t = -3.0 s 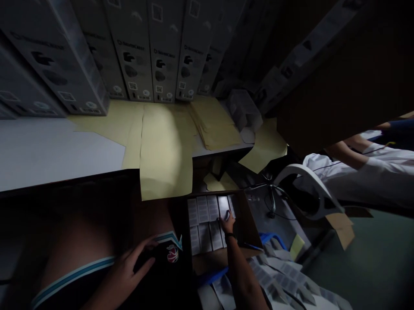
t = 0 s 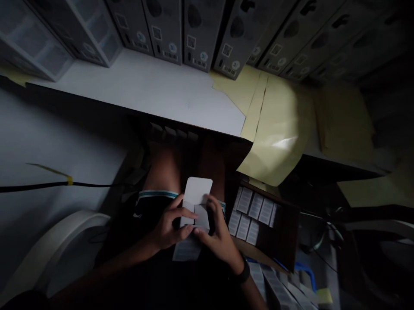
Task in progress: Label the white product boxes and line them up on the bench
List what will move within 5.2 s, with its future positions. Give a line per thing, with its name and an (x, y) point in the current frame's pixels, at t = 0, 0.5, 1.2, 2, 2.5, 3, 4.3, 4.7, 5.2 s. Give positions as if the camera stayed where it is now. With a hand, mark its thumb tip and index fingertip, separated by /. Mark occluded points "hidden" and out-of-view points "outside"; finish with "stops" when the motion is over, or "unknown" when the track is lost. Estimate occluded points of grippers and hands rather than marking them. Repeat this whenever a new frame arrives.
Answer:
white product box: (191, 231) (190, 233) (192, 239) (193, 227) (197, 97) hidden (193, 88) stops
yellow label backing sheet: (277, 133) (277, 133) (277, 133) (277, 133) (272, 141) (251, 185) (253, 215) (245, 246) (226, 242)
left hand: (193, 226)/(197, 219) (188, 228)/(178, 204) (192, 218)/(197, 215) (187, 214)/(191, 201) (175, 42)/(170, 53) unknown
right hand: (195, 230)/(206, 195) (208, 220)/(192, 210) (207, 221)/(197, 214) (228, 215)/(223, 204) (284, 172)/(275, 170) (257, 214)/(255, 202) (255, 219)/(246, 230) (243, 229)/(249, 248) (228, 226)/(241, 242)

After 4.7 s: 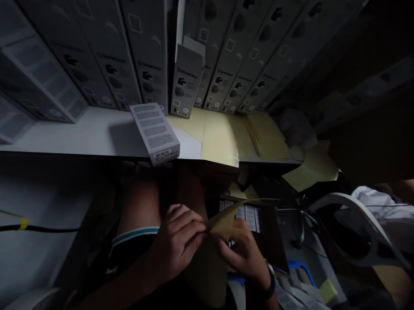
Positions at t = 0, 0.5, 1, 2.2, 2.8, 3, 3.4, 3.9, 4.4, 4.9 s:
yellow label backing sheet: (212, 245) (202, 250) (197, 250) (239, 155) (222, 158) (219, 157) (221, 150) stops
left hand: (204, 230)/(207, 234) (195, 226)/(193, 237) (194, 226)/(195, 233) (158, 214)/(164, 226) (166, 207)/(171, 217) (168, 208)/(172, 216) (159, 200)/(163, 202) (165, 162)/(147, 137) (171, 152)/(160, 135) (170, 152)/(159, 135)
right hand: (214, 235)/(224, 251) (204, 237)/(218, 249) (199, 232)/(207, 244) (254, 149)/(250, 154) (228, 146)/(227, 141) (220, 141)/(223, 131) (178, 197)/(175, 193) (187, 156)/(180, 155) (172, 148)/(167, 148) (171, 155)/(167, 154)

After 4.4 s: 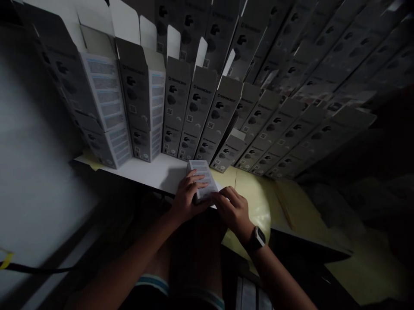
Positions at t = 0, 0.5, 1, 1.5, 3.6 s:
white product box: (202, 180) (203, 181) (202, 180) (202, 179) outside
left hand: (211, 200)/(207, 186) (211, 200)/(207, 185) (211, 201)/(207, 186) (212, 201)/(209, 185) outside/(219, 295)
right hand: (215, 198)/(211, 197) (214, 204)/(211, 203) (210, 197)/(209, 195) (211, 198)/(211, 190) outside

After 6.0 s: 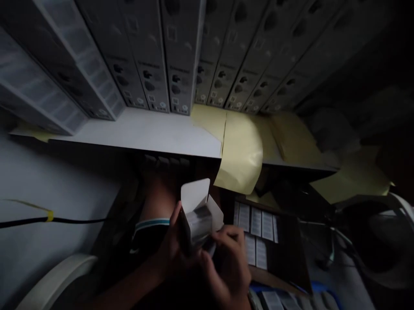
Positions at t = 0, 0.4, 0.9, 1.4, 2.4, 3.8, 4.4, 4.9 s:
white product box: (201, 226) (197, 256) (198, 250) (199, 254) (201, 252) (166, 120) stops
yellow label backing sheet: (241, 153) (241, 153) (241, 153) (241, 153) (241, 153) (235, 201) (223, 211) (209, 213)
right hand: (208, 246)/(212, 229) (203, 245)/(203, 224) (210, 228)/(210, 206) (212, 241)/(200, 232) (214, 244)/(201, 236) (250, 218)/(246, 214) (252, 223)/(241, 219) (225, 226)/(222, 236)

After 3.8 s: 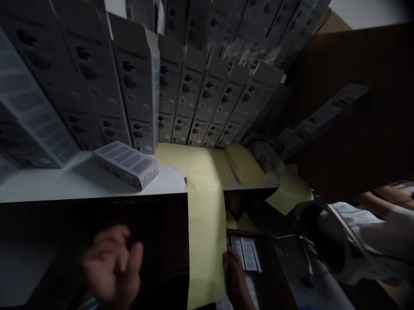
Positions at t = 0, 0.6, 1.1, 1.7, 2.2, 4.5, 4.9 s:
yellow label backing sheet: (207, 237) (190, 253) (173, 262) (178, 302) (175, 309) (211, 189) (198, 183)
left hand: (141, 236)/(115, 241) (185, 259)/(184, 247) (181, 265)/(188, 252) (182, 278)/(185, 280) (178, 270)/(183, 274) (138, 242)/(142, 253) (139, 228)/(142, 237)
right hand: (224, 253)/(220, 249) (221, 260)/(212, 258) (195, 273)/(194, 288) (187, 281)/(196, 290) (186, 276)/(197, 287) (215, 170)/(214, 167) (181, 210)/(179, 199)

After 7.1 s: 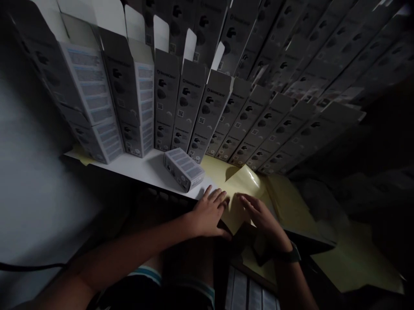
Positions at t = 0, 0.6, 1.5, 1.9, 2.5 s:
yellow label backing sheet: (238, 198) (224, 196) (213, 192) stops
left hand: (231, 234)/(227, 203) (202, 205)/(219, 208) (194, 180)/(191, 177) (194, 181)/(191, 169) (194, 181)/(195, 177)
right hand: (240, 197)/(233, 196) (230, 201)/(224, 196) (200, 178)/(198, 179) (199, 177)/(197, 179) (196, 184)/(196, 181)

